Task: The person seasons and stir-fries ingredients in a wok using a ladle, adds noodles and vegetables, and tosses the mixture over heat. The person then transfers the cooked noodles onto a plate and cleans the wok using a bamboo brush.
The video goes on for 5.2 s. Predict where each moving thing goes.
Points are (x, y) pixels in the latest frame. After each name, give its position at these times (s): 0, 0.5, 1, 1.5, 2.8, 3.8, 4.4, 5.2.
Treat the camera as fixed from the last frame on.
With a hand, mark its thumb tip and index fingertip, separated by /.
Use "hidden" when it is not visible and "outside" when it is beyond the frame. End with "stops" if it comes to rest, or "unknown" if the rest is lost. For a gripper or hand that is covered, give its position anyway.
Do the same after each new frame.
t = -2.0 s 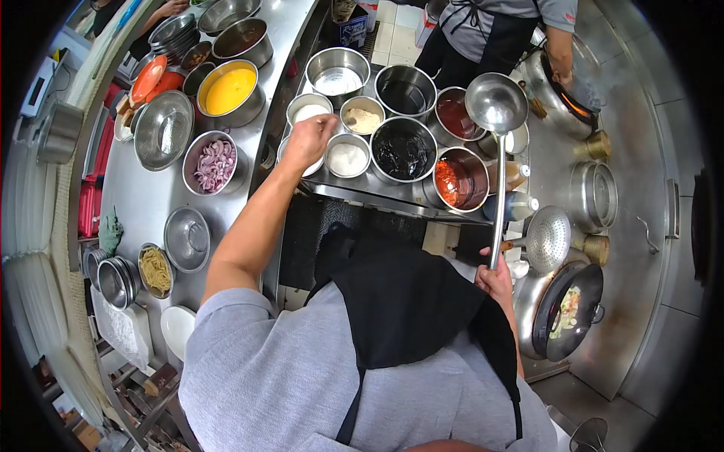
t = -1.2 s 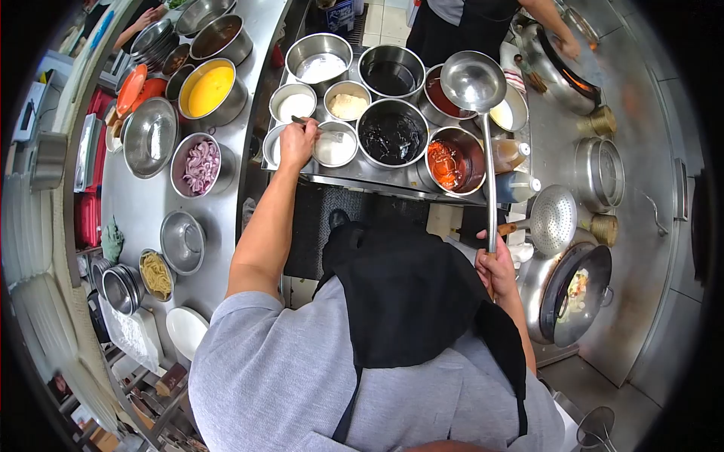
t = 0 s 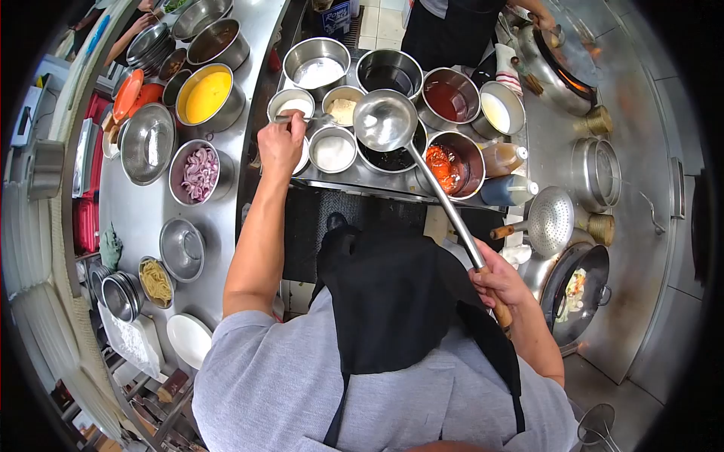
long steel ladle with wooden grip: (419, 162) (422, 156) (424, 151) (419, 149) (435, 157) (433, 165) (545, 243) (574, 339)
small metal seasoning spoon: (307, 120) (280, 107) (272, 110) (259, 123) (325, 95) (279, 126) hidden hidden
left hand: (299, 114)/(299, 117) (275, 104)/(274, 106) (251, 111)/(261, 109) (241, 123)/(250, 123) (299, 87)/(309, 90) (270, 134)/(255, 118) (336, 186)/(330, 162) (528, 306)/(534, 299)
right hand: (474, 280)/(466, 236) (464, 282)/(463, 237) (465, 278)/(462, 238) (462, 276)/(461, 229) (461, 284)/(471, 235) (470, 330)/(477, 273) (521, 369)/(523, 326) (543, 367)/(555, 355)

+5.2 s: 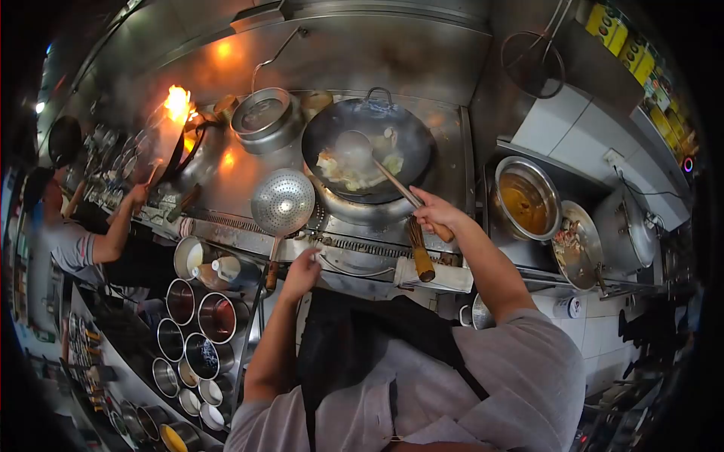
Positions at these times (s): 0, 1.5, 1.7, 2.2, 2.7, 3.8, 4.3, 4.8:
long steel ladle with wooden grip: (382, 171) (385, 160) (383, 165) (397, 171) (398, 177) (159, 354) (149, 355) (165, 284)
black wok with loop handles: (369, 150) (363, 174) (360, 166) (363, 158) (368, 150) stops
left hand: (319, 265)/(318, 252) (365, 250)/(356, 248) (365, 209)/(356, 207) (368, 214)/(358, 215) (297, 326)/(291, 316) (269, 432)/(267, 430) (261, 421)/(259, 417) (267, 393)/(266, 388)
right hand: (417, 215)/(412, 189) (435, 239)/(416, 202) (458, 249)/(438, 208) (455, 258)/(442, 223) (466, 235)/(443, 206) (190, 357)/(180, 341) (185, 363)/(174, 345) (245, 311)/(227, 289)

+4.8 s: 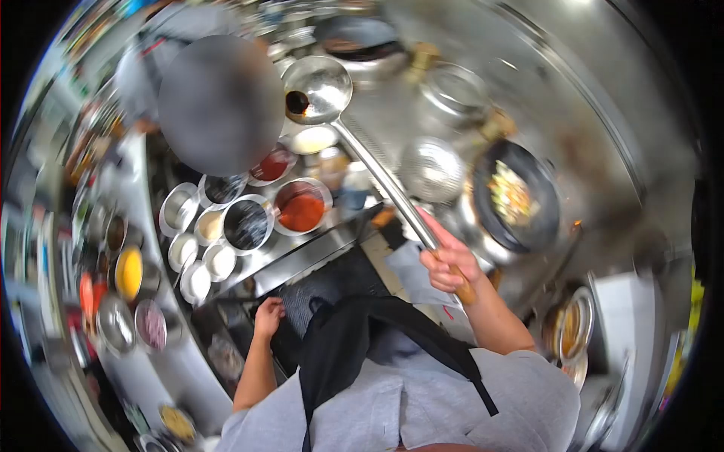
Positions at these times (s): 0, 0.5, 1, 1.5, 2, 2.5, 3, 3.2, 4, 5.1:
long steel ladle with wooden grip: (356, 147) (560, 227) (548, 223) (554, 238) (552, 235) (541, 225) (523, 221) (531, 231) (560, 244) (557, 256)
dark blue-grey squeeze bottle: (356, 186) (356, 186) (363, 183) (488, 142) (491, 158) (367, 173) (357, 188) stops
brown sauce squeeze bottle: (331, 167) (331, 167) (331, 167) (331, 167) (331, 167) (331, 167) (331, 167) (333, 164) (540, 130) (501, 144)
left hand: (278, 307)/(281, 301) (358, 203)/(331, 188) (379, 186)/(348, 170) (503, 147)/(506, 134) (507, 166)/(507, 150) (383, 185)/(367, 165) (336, 176)/(320, 168) (333, 156)/(325, 156) (565, 168)/(559, 164) (528, 171)/(527, 165)
right hand: (445, 253)/(418, 213) (539, 274)/(550, 254) (528, 284)/(548, 263) (526, 298)/(541, 281) (533, 281)/(540, 267) (529, 271)/(539, 254) (528, 279)/(531, 248) (550, 308)/(549, 282) (521, 310)/(537, 291) (523, 317)/(542, 298)

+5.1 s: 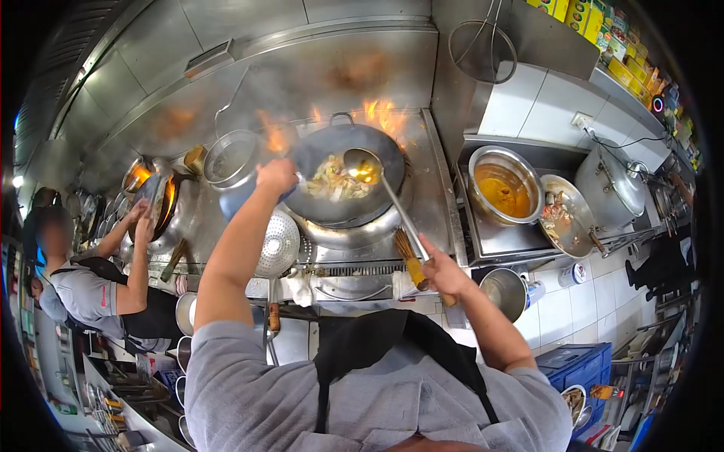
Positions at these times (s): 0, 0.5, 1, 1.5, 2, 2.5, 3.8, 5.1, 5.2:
long steel ladle with wooden grip: (391, 194) (370, 191) (351, 200) (331, 196) (356, 196) (352, 209) (408, 181) (381, 215) (387, 216)
brown sauce squeeze bottle: (251, 194) (273, 188) (207, 295) (206, 317) (218, 328) stops
left hand: (295, 176)/(292, 171) (284, 160)/(280, 157) (192, 281)/(188, 277) (202, 303)/(187, 295) (348, 225)/(344, 226) (344, 223)/(337, 227) (266, 392)/(258, 387) outside outside
right hand: (424, 271)/(424, 235) (392, 255)/(393, 222) (379, 239)/(377, 221) (382, 240)/(366, 212) (418, 250)/(394, 222) (437, 270)/(418, 232) (452, 229)/(442, 202) (412, 249)/(402, 223) (419, 261)/(413, 232)

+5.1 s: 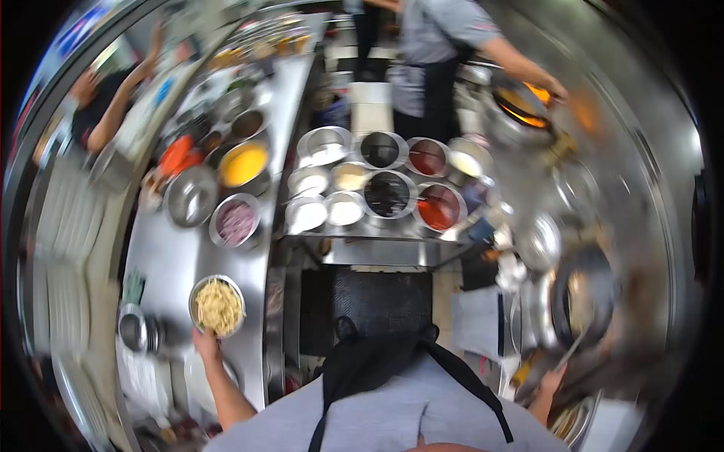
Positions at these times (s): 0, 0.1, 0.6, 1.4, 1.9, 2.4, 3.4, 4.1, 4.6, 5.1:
long steel ladle with wooden grip: (575, 342) (579, 349) (596, 350) (590, 341) (592, 339) (594, 337) (595, 331) (599, 341) (591, 329) (592, 343)
small steel noodle bowl: (217, 306) (260, 285) (636, 304) (589, 243) (261, 298) hidden hidden hidden hidden hidden
left hand: (210, 324)/(205, 319) (246, 306)/(239, 291) (585, 268)/(609, 249) (530, 230)/(529, 216) (262, 312)/(260, 310) (507, 280)/(509, 278) (577, 321)/(575, 316) (553, 328)/(555, 321) (558, 326)/(560, 320) (570, 319)/(575, 317)
right hand: (549, 370)/(566, 359) (548, 379)/(566, 370) (556, 393)/(571, 383) (558, 368)/(574, 363) (568, 346)/(580, 340) (566, 351)/(578, 350) (568, 392)/(586, 373) (561, 393)/(579, 376) (559, 384)/(575, 364) (565, 399)/(580, 380)

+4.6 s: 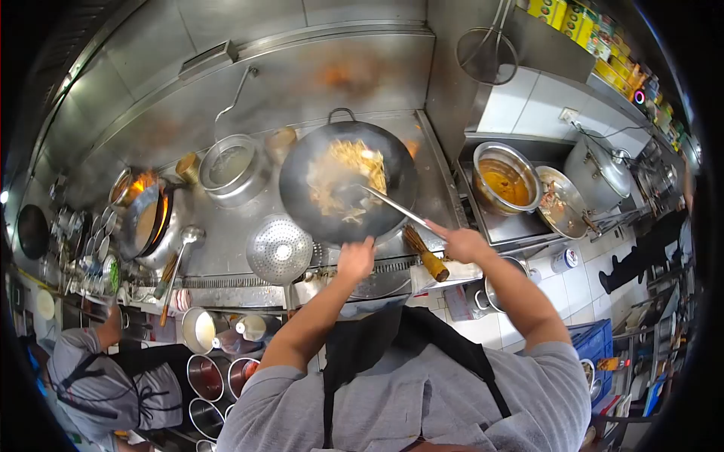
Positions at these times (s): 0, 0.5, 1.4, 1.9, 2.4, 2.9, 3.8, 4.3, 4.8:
long steel ladle with wooden grip: (385, 200) (405, 189) (366, 174) (399, 190) (391, 180) (364, 186) (383, 199) (397, 200) (381, 181)
black wok with loop handles: (347, 181) (347, 173) (351, 171) (349, 169) (357, 198) (347, 197) (342, 177) (341, 172) (347, 171)
left hand: (376, 249)/(369, 245) (369, 226)/(368, 216) (337, 285)/(335, 274) (368, 218)/(369, 212) (390, 274)/(388, 266) (384, 270)/(373, 273) (376, 218)/(363, 225) (369, 222)/(360, 226) (358, 290)/(356, 278)
right hand: (451, 246)/(429, 223) (473, 228)/(451, 205) (381, 213)/(381, 184) (484, 238)/(459, 207) (462, 237)/(441, 208) (436, 242)/(418, 215) (458, 240)/(437, 211) (482, 253)/(459, 223) (394, 230)/(396, 203)

